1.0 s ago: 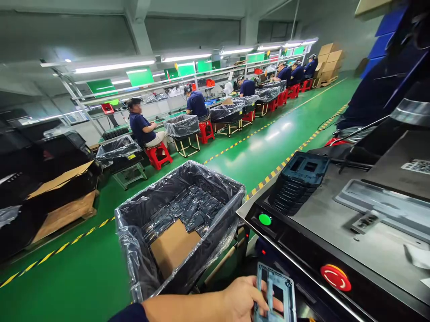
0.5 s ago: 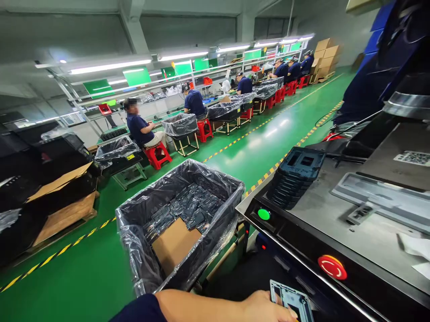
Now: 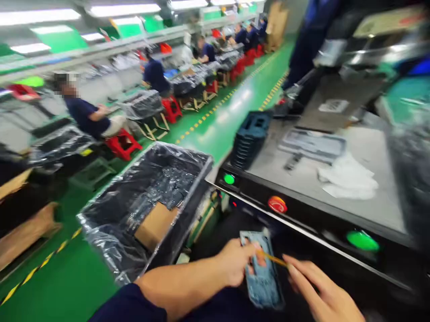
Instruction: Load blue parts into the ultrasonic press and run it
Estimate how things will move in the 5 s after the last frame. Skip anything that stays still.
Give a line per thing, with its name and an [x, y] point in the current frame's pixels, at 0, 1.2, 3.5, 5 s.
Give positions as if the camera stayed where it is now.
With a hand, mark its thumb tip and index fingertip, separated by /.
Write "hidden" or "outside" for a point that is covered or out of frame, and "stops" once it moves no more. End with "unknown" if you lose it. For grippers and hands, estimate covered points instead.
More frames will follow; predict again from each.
blue plastic housing: [261, 268] [283, 265] [264, 258] [333, 156]
yellow plastic strip: [272, 259] [280, 256] [259, 258] [318, 159]
left hand: [263, 240]/[261, 251] [256, 234]/[273, 244] [266, 252]/[262, 239] [246, 231]/[246, 231]
right hand: [290, 270]/[278, 257] [291, 281]/[287, 273] [271, 280]/[277, 249] [336, 172]/[358, 150]

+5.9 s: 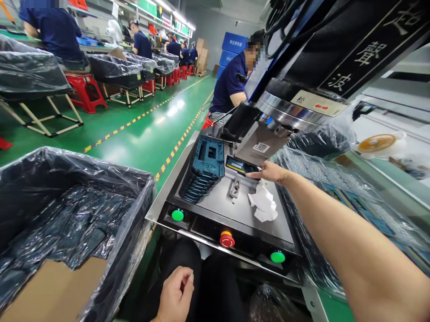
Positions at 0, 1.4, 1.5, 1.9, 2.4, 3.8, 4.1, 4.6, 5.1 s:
blue plastic housing: hidden [270, 178] [270, 178] [270, 178] [270, 178] [238, 164] [250, 201] outside outside
yellow plastic strip: hidden [257, 178] [257, 178] hidden hidden hidden [244, 212] outside outside
left hand: [190, 276]/[193, 279] [191, 242]/[181, 218] [193, 250]/[184, 226] [190, 298]/[193, 273] [191, 294]/[194, 272] [191, 293]/[192, 273] [185, 287]/[183, 264] [212, 303]/[206, 308] outside

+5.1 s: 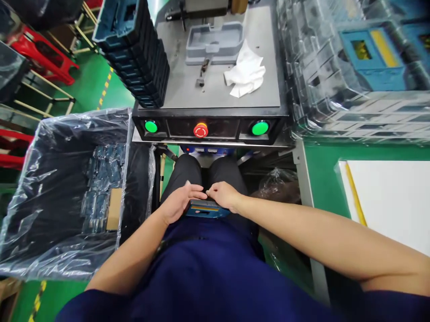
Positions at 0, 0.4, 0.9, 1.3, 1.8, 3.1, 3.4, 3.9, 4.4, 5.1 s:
blue plastic housing: [207, 210] [201, 207] [200, 205] [200, 204] [191, 197] hidden outside stops
yellow plastic strip: [206, 207] [196, 202] [195, 197] [190, 194] [190, 189] hidden hidden outside stops
blue plastic housing: [120, 18] [120, 18] [120, 18] [120, 18] [120, 18] [120, 18] [120, 18] [120, 18] [111, 27] [206, 200]
left hand: [195, 185]/[204, 192] [191, 183]/[192, 191] [192, 194]/[191, 190] [199, 197]/[185, 179] [184, 184]/[184, 180] [186, 179]/[187, 176] [189, 177]/[190, 176] [186, 177]/[187, 176] [180, 176]/[183, 177] [200, 193]/[203, 186]
right hand: [206, 193]/[207, 196] [198, 193]/[201, 198] [201, 196]/[199, 195] [200, 192]/[194, 192] [198, 199]/[192, 183] unknown

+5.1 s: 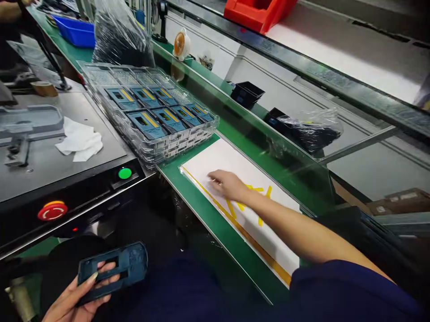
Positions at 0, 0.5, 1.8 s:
blue plastic housing: [114, 271] [109, 267] [93, 248]
yellow plastic strip: hidden [241, 189] [102, 258]
left hand: [97, 274]/[102, 260] [90, 275]/[100, 263] [89, 264]/[90, 255]
right hand: [209, 186]/[206, 183] [234, 176]/[231, 176] [107, 246]/[109, 246]

